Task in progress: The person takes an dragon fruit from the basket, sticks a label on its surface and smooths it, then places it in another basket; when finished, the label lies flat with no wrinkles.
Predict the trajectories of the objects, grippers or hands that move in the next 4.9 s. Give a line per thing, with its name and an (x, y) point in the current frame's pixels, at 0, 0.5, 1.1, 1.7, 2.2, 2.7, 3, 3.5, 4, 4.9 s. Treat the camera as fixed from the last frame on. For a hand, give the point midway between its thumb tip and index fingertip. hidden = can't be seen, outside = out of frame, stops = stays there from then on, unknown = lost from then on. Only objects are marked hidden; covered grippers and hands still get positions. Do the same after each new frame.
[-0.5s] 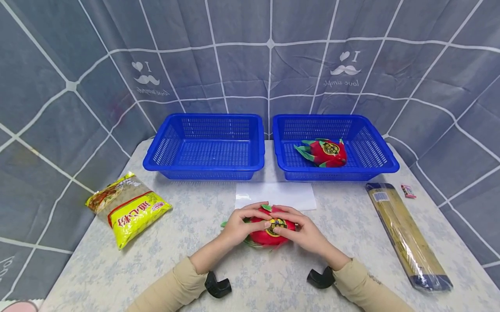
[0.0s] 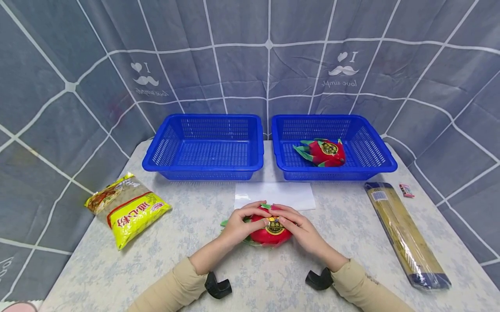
right hand: (272, 216) (270, 224) (275, 231) (274, 233) (270, 234) (276, 229) (275, 229) stops

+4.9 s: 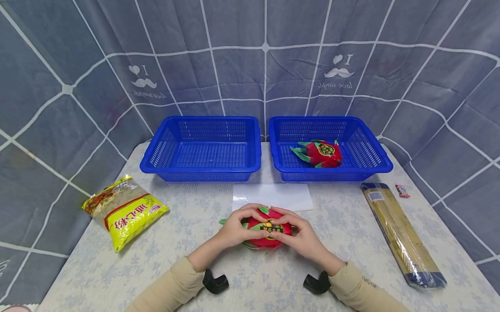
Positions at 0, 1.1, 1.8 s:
red dragon fruit with a label: (264, 229) (265, 231) (316, 204)
left hand: (263, 228) (262, 226) (259, 204)
right hand: (269, 230) (279, 236) (334, 207)

